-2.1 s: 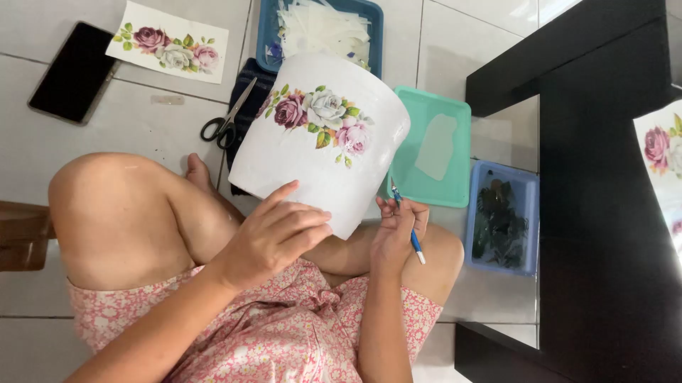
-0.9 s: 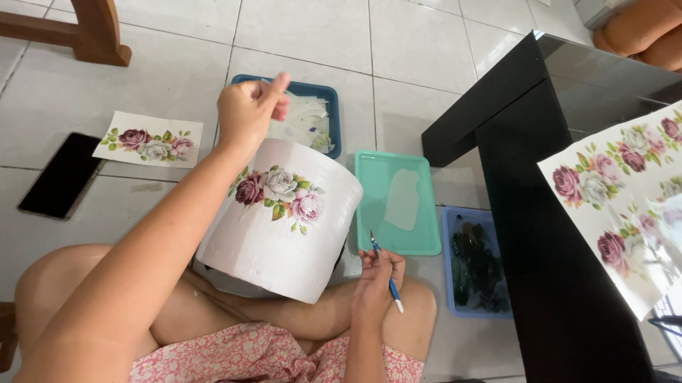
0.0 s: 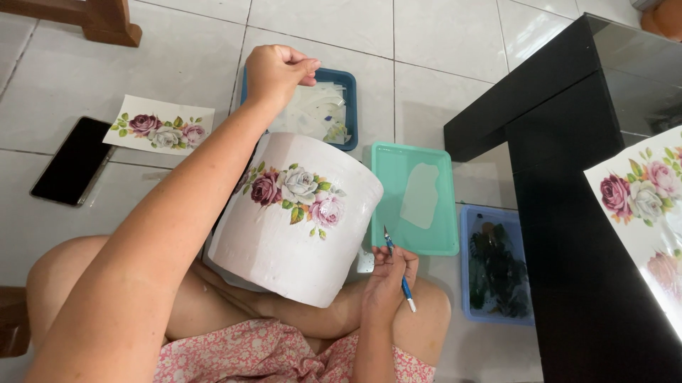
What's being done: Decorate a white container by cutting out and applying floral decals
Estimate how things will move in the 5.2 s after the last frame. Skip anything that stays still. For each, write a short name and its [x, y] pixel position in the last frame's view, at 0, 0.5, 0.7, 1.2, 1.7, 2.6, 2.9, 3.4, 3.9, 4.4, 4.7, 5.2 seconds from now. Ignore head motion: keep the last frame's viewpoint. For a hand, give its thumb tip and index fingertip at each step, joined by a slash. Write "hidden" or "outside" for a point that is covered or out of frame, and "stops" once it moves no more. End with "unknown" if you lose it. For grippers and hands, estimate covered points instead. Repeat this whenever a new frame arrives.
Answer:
thin white paper strip: hidden hidden [303, 77] [298, 73] [292, 72] [301, 75] [302, 76] [301, 75] [296, 74] [290, 70] stops
left hand: [319, 61]/[314, 68] [303, 76]/[303, 72] [308, 62]/[294, 75] [293, 70]/[284, 63] [266, 58]/[282, 46] [295, 58]/[294, 65] [295, 61]/[290, 66] [288, 64]/[287, 71] [282, 66]/[282, 77] [279, 108]/[271, 102] [282, 120]/[271, 97] [272, 119]/[264, 97]

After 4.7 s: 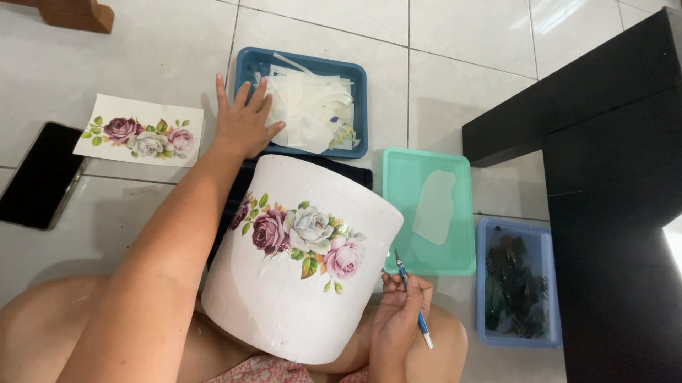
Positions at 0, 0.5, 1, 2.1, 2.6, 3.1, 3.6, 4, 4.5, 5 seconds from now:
blue craft knife: [413, 300] [415, 301] [517, 344] hidden hidden hidden hidden hidden hidden hidden
black-handled scissors: hidden hidden hidden hidden hidden [186, 212] [186, 212] [186, 212] [186, 212] [201, 206]
white decal backing paper: [434, 206] [434, 206] [434, 206] [434, 206] [444, 199] [452, 213] [451, 166] [381, 95] [307, 115] [307, 115]
left hand: [284, 123]/[271, 94] [272, 121]/[262, 95] [282, 103]/[266, 107] [210, 138]/[222, 139] [220, 141]/[212, 129] [200, 141]/[194, 130] [164, 130]/[164, 124] [150, 125]/[149, 119] [78, 126]/[91, 119] [203, 175]/[190, 175]
right hand: [413, 278]/[409, 287] [416, 280]/[411, 288] [520, 314]/[507, 303] [467, 240]/[474, 235] [436, 226]/[466, 228] [469, 218]/[477, 220] [476, 187]/[481, 185] [414, 106]/[444, 102] [434, 245]/[417, 277] [403, 274]/[415, 264]

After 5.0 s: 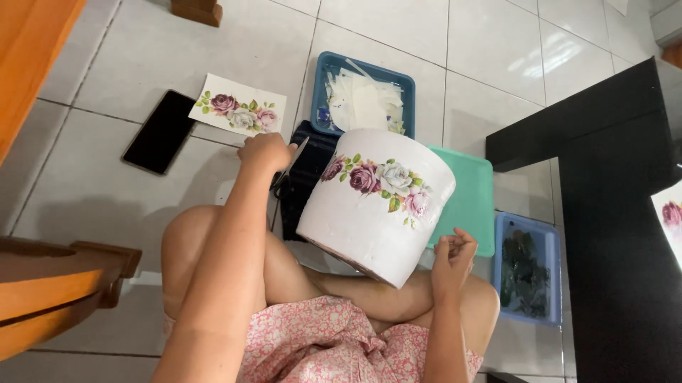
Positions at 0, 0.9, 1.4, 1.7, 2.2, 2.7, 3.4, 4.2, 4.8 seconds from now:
black-handled scissors: [287, 170] [323, 164] [358, 158] [370, 198] [374, 214] [373, 217] [375, 219] [428, 224] [453, 221]
small rose decal sheet: [239, 107] [239, 107] [239, 107] [239, 107] [239, 107] [243, 105] [250, 95] [385, 86] [431, 136]
left hand: [293, 145]/[276, 146] [281, 157]/[274, 153] [346, 143]/[355, 135] [368, 184]/[375, 182] [230, 111]/[221, 124] [237, 118]/[221, 131] [237, 109]/[224, 100] [356, 122]/[357, 117] [408, 177]/[412, 169]
right hand: [445, 239]/[456, 232] [457, 245]/[461, 241] [458, 238]/[444, 218] [377, 233]/[371, 203] [367, 240]/[366, 217] [363, 241]/[362, 217] [366, 244]/[366, 219] [435, 260]/[404, 218] [443, 248]/[438, 219]

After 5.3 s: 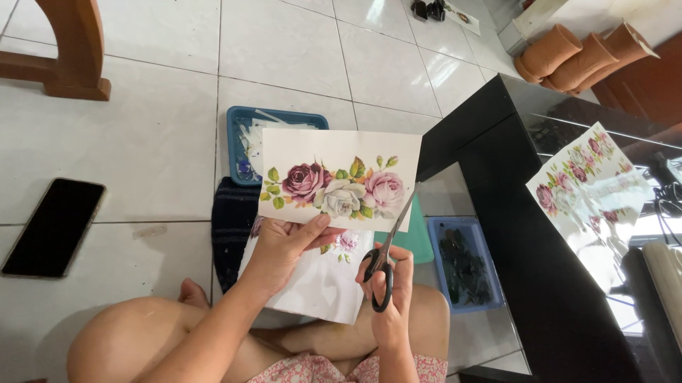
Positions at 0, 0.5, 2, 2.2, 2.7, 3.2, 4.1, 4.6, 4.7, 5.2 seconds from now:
small rose decal sheet: [339, 181] [341, 183] [353, 189] [355, 188] [354, 187] [351, 185] [345, 169] [349, 175] [353, 182] [353, 183]
left hand: [328, 221]/[330, 204] [328, 224]/[328, 207] [326, 229]/[320, 203] [327, 229]/[320, 200] [324, 227]/[317, 196] [323, 226]/[316, 194] [303, 204]/[306, 189] [317, 207]/[325, 201] [318, 214]/[318, 201] [322, 215]/[326, 206]
right hand: [379, 273]/[378, 254] [391, 278]/[379, 260] [406, 276]/[380, 266] [396, 276]/[378, 266] [393, 275]/[382, 269] [387, 274]/[382, 268] [373, 279]/[377, 270] [399, 285]/[384, 275] [398, 286]/[386, 279] [389, 279]/[386, 275]

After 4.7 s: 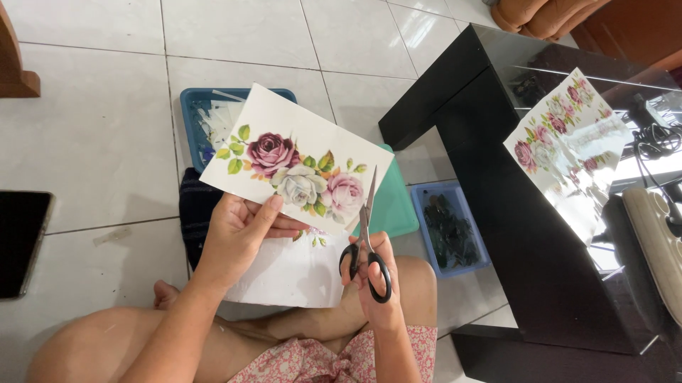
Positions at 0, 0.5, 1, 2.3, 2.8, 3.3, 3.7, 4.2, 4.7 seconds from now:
black-handled scissors: [364, 238] [365, 236] [376, 232] [373, 238] [332, 257] [332, 254] [337, 251] [346, 245] [354, 239]
small rose decal sheet: [297, 165] [299, 166] [314, 180] [299, 166] [249, 165] [274, 174] [293, 181] [307, 191] [317, 200]
left hand: [281, 200]/[282, 185] [285, 201]/[291, 190] [300, 216]/[310, 215] [271, 198]/[276, 179] [207, 173]/[210, 162] [257, 191]/[229, 154] [273, 197]/[246, 157] [285, 205]/[271, 161] [295, 210]/[286, 164]
right hand: [374, 266]/[363, 258] [364, 259]/[363, 254] [377, 257]/[372, 238] [371, 259]/[375, 239] [333, 278]/[346, 259] [332, 281]/[348, 213] [337, 276]/[348, 211] [346, 270]/[363, 208] [354, 266]/[371, 208]

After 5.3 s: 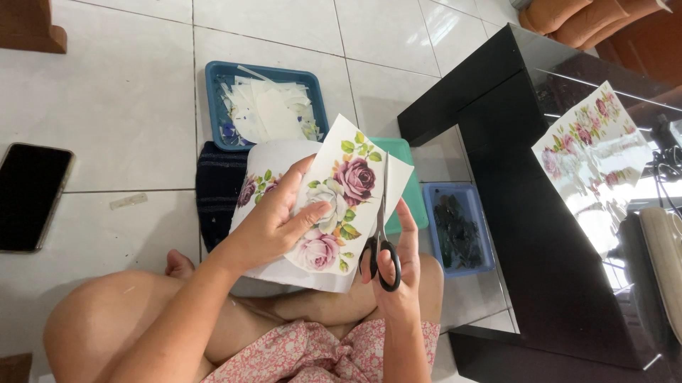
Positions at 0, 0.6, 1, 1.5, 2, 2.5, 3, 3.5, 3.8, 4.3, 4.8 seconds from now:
black-handled scissors: [380, 230] [387, 233] [387, 229] [365, 38] [317, 57] [343, 101] [370, 101] [327, 207] [326, 208] [337, 207] [343, 213]
small rose decal sheet: [343, 198] [338, 211] [328, 210] [140, 82] [163, 73] [262, 104] [299, 145] [226, 87] [257, 107] [259, 111] [278, 123]
white decal border offcut: hidden hidden [388, 212] [299, 98] [257, 111] [187, 113] stops
left hand: [327, 203]/[329, 158] [321, 213]/[325, 165] [318, 205]/[316, 159] [150, 109]/[138, 113] [180, 101]/[180, 114] [296, 161]/[278, 122] [280, 158]/[287, 160] [231, 132]/[221, 95] [260, 148]/[257, 107] [262, 150]/[265, 115] [275, 163]/[282, 127]
right hand: [384, 254]/[396, 202] [397, 256]/[387, 207] [399, 256]/[394, 221] [390, 27]/[371, 64] [323, 36]/[303, 52] [297, 107]/[320, 106] [339, 121]/[349, 112] [323, 223]/[305, 204] [318, 227]/[302, 202] [329, 225]/[318, 204] [335, 233]/[336, 217]

